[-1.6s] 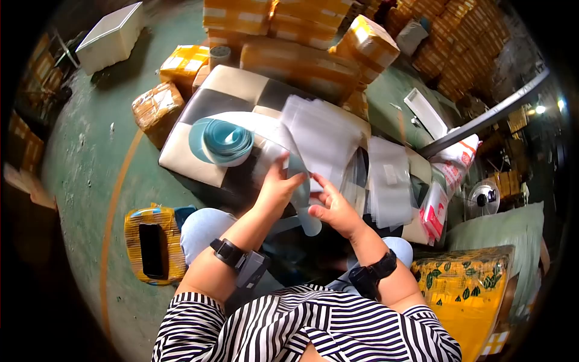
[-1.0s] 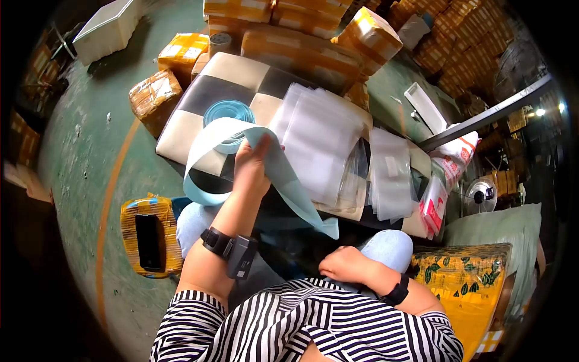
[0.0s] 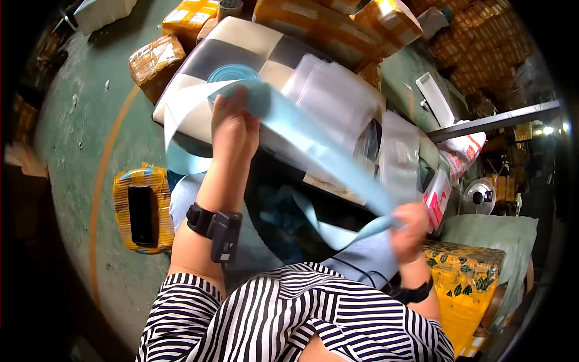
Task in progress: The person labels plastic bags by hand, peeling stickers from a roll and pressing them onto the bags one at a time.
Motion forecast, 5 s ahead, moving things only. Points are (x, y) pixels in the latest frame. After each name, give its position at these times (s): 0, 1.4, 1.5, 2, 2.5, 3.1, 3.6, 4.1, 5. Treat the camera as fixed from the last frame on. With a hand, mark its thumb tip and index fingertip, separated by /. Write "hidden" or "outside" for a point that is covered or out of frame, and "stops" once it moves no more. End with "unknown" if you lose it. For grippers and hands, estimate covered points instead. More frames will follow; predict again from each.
blue label roll with loose backing strip: (258, 98) (345, 163) (334, 161) (315, 144) (306, 157) (312, 146) (317, 141) (302, 197) (291, 187)
white sticker label: hidden hidden hidden (319, 142) (318, 163) (326, 155) (322, 149) (350, 118) hidden
left hand: (239, 88)/(240, 83) (333, 181)/(333, 169) (333, 156)/(331, 140) (320, 137)/(326, 130) (315, 132)/(322, 147) (318, 122)/(324, 138) (313, 116)/(318, 131) (345, 175)/(329, 187) (344, 172)/(324, 180)
right hand: (373, 225)/(375, 218) (377, 156)/(385, 125) (360, 161)/(365, 125) (338, 150)/(343, 132) (330, 156)/(332, 140) (342, 145)/(342, 138) (341, 142)/(344, 137) (365, 109)/(366, 110) (322, 121)/(334, 103)

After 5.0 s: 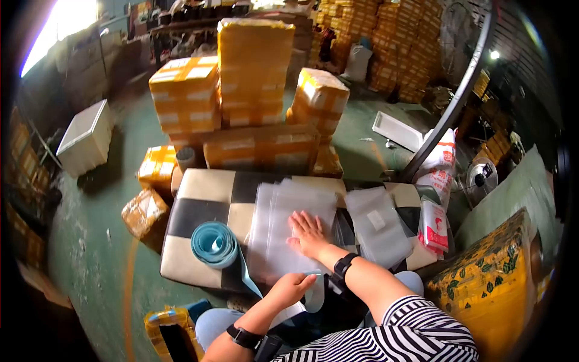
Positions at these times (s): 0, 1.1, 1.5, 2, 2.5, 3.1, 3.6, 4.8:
blue label roll with loose backing strip: (280, 303) (268, 268) (266, 266) (278, 263) (282, 264) (282, 266) (269, 262) (272, 272)
clear plastic bag: (299, 231) (302, 234) (309, 235) (357, 213) (377, 228) (376, 223) stops
white sticker label: hidden (308, 222) (313, 226) (353, 204) (376, 223) (374, 217) stops
left hand: (316, 277)/(306, 287) (258, 248)/(265, 254) (247, 241)/(254, 253) (262, 243)/(271, 247) (270, 245)/(278, 250) (272, 245)/(280, 254) (247, 247)/(267, 244) (269, 251)/(279, 264)
right hand: (292, 237)/(294, 219) (329, 237)/(340, 223) (345, 227)/(344, 228) (383, 197)/(380, 198) (392, 229)/(403, 214) (346, 228)/(345, 219) (288, 261)/(286, 259) (289, 267)/(285, 259)

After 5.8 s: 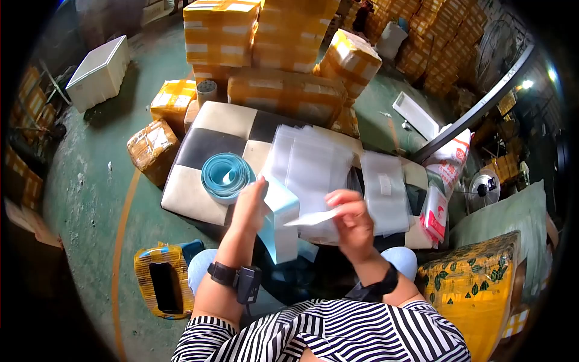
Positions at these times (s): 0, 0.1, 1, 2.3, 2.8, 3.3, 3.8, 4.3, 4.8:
blue label roll with loose backing strip: (276, 208) (267, 205) (282, 204) (275, 210) (286, 206) (293, 205) (281, 209) (287, 207) (295, 218)
clear plastic bag: (312, 184) (312, 184) (312, 184) (326, 185) (383, 171) (380, 196) (386, 192) stops
white sticker label: (312, 218) (341, 196) (318, 179) (330, 172) (382, 162) (383, 190) stops
white sticker label: hidden hidden hidden hidden hidden hidden (288, 224) (292, 216) (299, 220)
left hand: (260, 179)/(270, 184) (252, 175)/(264, 182) (283, 185)/(281, 198) (289, 186)/(283, 201) (286, 187)/(284, 199) (293, 188)/(287, 200) (273, 179)/(286, 185) (283, 186)/(290, 195) (289, 187)/(291, 202)
right hand: (332, 215)/(337, 212) (360, 188)/(363, 186) (320, 172)/(326, 167) (356, 175)/(355, 174) (407, 166)/(404, 168) (401, 196)/(405, 194) (291, 229)/(284, 222) (306, 209)/(302, 195) (312, 211)/(314, 206)

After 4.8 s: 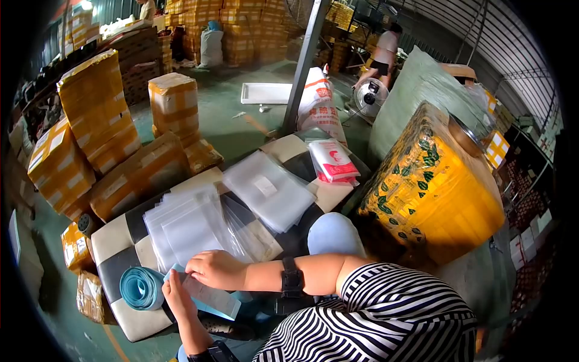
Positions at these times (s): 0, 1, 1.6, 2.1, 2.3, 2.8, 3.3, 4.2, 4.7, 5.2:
blue label roll with loose backing strip: (192, 288) (185, 278) (186, 280) (176, 296) (176, 297) (187, 279) (192, 273) (191, 276) (187, 279) (180, 278)
clear plastic bag: (194, 231) (194, 231) (194, 231) (207, 240) (214, 235) (207, 233) (267, 191) (235, 211) stops
white sticker label: (196, 287) (202, 232) (204, 230) (206, 228) (211, 225) (201, 215) (266, 182) (249, 193) (234, 204) (234, 204)
left hand: (170, 268)/(181, 277) (175, 266)/(183, 280) (176, 267)/(183, 276) (173, 267)/(181, 273) (172, 268)/(181, 275) (172, 266)/(182, 275) (179, 261)/(186, 274) (176, 263)/(186, 273) (165, 264)/(176, 262) (172, 264)/(184, 266)
right hand: (195, 274)/(193, 270) (195, 225)/(199, 221) (197, 256)/(186, 238) (221, 234)/(217, 207) (225, 223)/(226, 213) (223, 203)/(223, 206) (282, 171)/(282, 174) (228, 163)/(216, 171) (195, 266)/(189, 260) (196, 272)/(186, 266)

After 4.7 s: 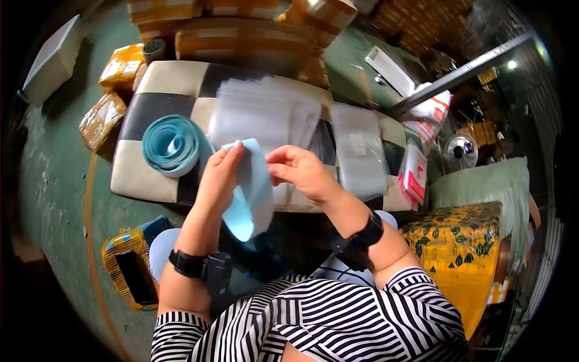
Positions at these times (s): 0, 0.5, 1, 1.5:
blue label roll with loose backing strip: (248, 176) (239, 169) (237, 168) (209, 161)
white sticker label: (261, 183) (257, 188) (253, 180) (266, 134)
left hand: (237, 143)/(250, 150) (243, 148)/(253, 159) (238, 149)/(245, 162) (198, 137)/(214, 144)
right hand: (272, 170)/(266, 158) (269, 178)/(261, 163) (274, 180)/(273, 177) (274, 121)/(275, 120)

